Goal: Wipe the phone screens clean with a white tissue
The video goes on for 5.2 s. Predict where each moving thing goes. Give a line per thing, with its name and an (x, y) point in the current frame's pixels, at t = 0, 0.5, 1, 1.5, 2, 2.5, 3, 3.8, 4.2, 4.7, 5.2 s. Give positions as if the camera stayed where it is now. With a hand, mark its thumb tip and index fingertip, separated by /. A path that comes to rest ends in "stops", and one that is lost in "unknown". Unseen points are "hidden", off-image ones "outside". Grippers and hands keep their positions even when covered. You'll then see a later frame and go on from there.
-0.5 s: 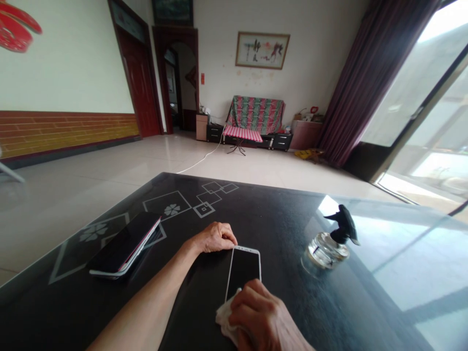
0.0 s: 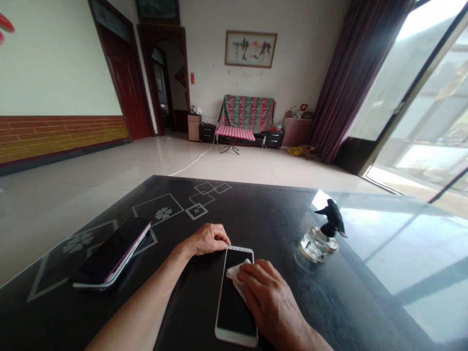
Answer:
white tissue: (236, 273) (240, 267) (225, 309) (240, 264) (237, 263) (239, 262) (239, 260) (238, 260) (239, 257) (228, 279) (231, 265)
right hand: (245, 282)/(234, 283) (249, 276)/(240, 274) (244, 317)/(232, 318) (247, 271)/(238, 266) (249, 268)/(239, 266) (250, 266)/(240, 262) (249, 262)/(241, 259) (246, 262)/(238, 259) (246, 260)/(238, 256) (241, 287)/(225, 280) (241, 268)/(228, 265)

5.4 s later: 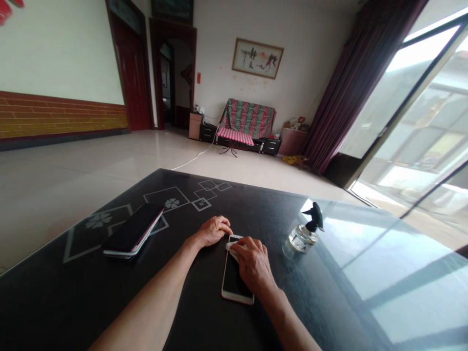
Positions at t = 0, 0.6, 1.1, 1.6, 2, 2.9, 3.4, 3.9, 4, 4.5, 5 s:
white tissue: (231, 249) (228, 263) (229, 279) (225, 282) (230, 294) (241, 286) (241, 275) (244, 249) (243, 246) (242, 239) (248, 258)
left hand: (222, 231)/(232, 236) (222, 231)/(232, 236) (223, 231)/(231, 236) (223, 231)/(231, 236) (223, 231)/(231, 236) (222, 232)/(232, 237) (222, 232)/(232, 237) (222, 232)/(232, 237) (222, 232)/(232, 237) (222, 232)/(232, 238) (223, 242)/(232, 239)
right hand: (240, 253)/(228, 249) (240, 267)/(224, 263) (241, 286)/(226, 285) (237, 288)/(223, 287) (246, 299)/(233, 303) (252, 293)/(242, 293) (249, 283)/(240, 279) (253, 255)/(242, 252) (253, 251)/(242, 247) (252, 244)/(241, 241) (258, 263)/(245, 261)

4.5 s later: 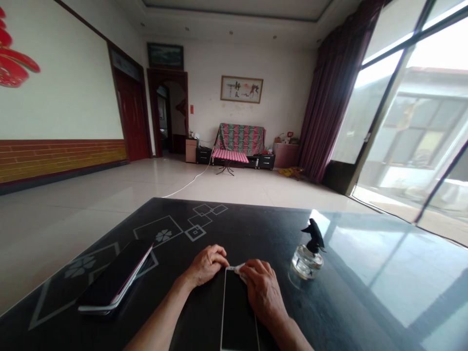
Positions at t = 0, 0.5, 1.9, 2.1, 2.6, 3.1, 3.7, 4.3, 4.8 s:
white tissue: (239, 271) (247, 295) (247, 293) (244, 295) (237, 279) (235, 277) (233, 303) (235, 278) (234, 275)
left hand: (218, 264)/(229, 269) (220, 276)/(229, 271) (216, 284)/(229, 267) (216, 284)/(229, 267) (216, 284)/(228, 268) (219, 282)/(230, 268) stops
right hand: (251, 276)/(238, 273) (259, 301)/(244, 299) (258, 302)/(244, 298) (252, 305)/(241, 300) (244, 285)/(235, 284) (243, 282)/(233, 280) (244, 309)/(233, 314) (244, 281)/(234, 281) (244, 280)/(233, 280)

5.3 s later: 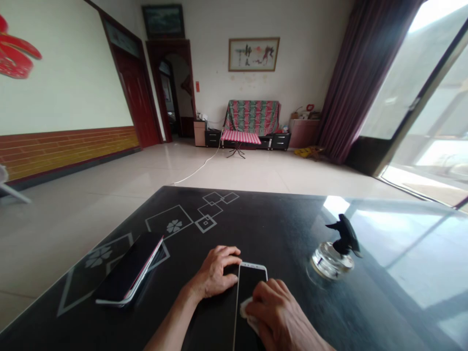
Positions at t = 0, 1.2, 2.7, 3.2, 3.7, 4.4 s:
white tissue: (247, 311) (250, 319) (251, 307) (251, 324) (248, 329) (251, 278)
right hand: (257, 317)/(250, 322) (261, 328)/(260, 336) (260, 313)/(254, 321) (260, 332)/(257, 336) (250, 329)/(260, 337) (257, 280)/(249, 282)

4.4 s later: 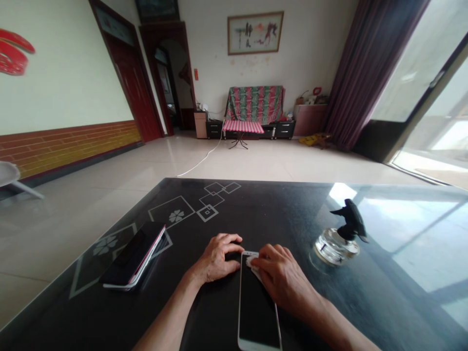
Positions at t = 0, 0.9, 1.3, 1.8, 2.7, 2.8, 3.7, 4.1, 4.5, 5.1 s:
white tissue: (252, 263) (260, 258) (263, 293) (255, 306) (239, 330) (257, 331) (229, 330) (267, 327) (252, 310) (257, 307)
right hand: (258, 266)/(250, 268) (265, 259)/(260, 262) (269, 301)/(261, 298) unknown

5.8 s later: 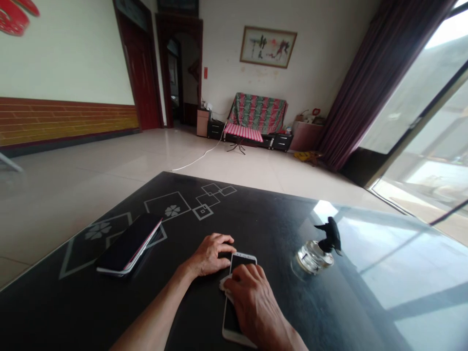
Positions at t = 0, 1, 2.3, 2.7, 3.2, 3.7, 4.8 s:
white smartphone: (241, 296) (241, 296) (241, 296) (241, 296) (234, 292) (237, 282) (241, 281)
white tissue: (225, 286) (224, 285) (238, 259) (239, 253) (252, 262) (254, 268) (261, 261)
left hand: (227, 262)/(237, 254) (227, 257)/(236, 256) (227, 253)/(236, 253) (227, 252)/(234, 253) (231, 273)/(234, 264) (235, 297)/(237, 266) (238, 294)/(248, 254)
right hand: (235, 291)/(225, 292) (231, 293)/(224, 292) (244, 259)/(236, 256) (247, 253)/(240, 252) (257, 262)/(251, 261) (261, 274)/(255, 268) (271, 268)/(262, 261)

